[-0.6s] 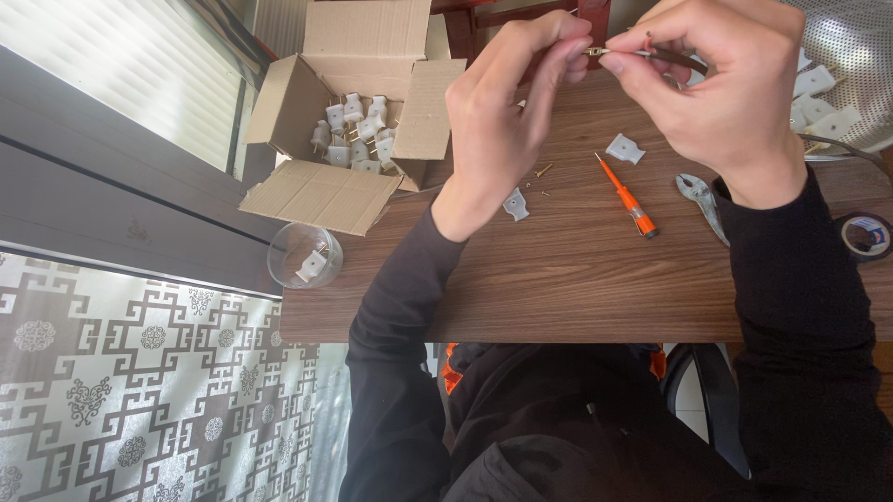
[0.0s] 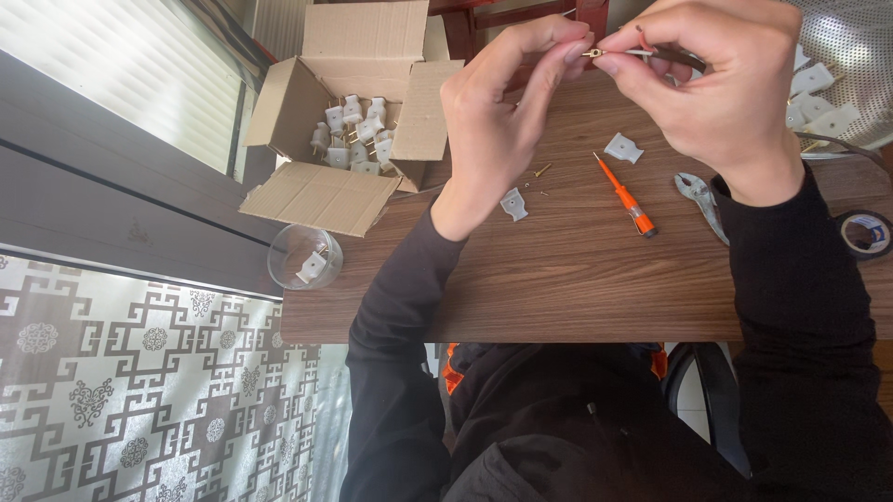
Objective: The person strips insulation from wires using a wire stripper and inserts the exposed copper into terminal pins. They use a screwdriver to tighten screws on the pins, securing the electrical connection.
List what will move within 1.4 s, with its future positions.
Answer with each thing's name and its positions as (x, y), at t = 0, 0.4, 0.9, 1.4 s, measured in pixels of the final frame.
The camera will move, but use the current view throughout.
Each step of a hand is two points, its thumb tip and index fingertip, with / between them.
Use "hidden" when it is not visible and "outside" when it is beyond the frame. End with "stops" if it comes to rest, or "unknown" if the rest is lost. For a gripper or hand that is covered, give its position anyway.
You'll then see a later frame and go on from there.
left hand: (571, 47)/(576, 37) (571, 42)/(581, 33) (596, 66)/(607, 57) (595, 61)/(606, 50)
right hand: (595, 40)/(615, 50) (603, 40)/(616, 56) (608, 36)/(615, 53) (610, 50)/(621, 55)

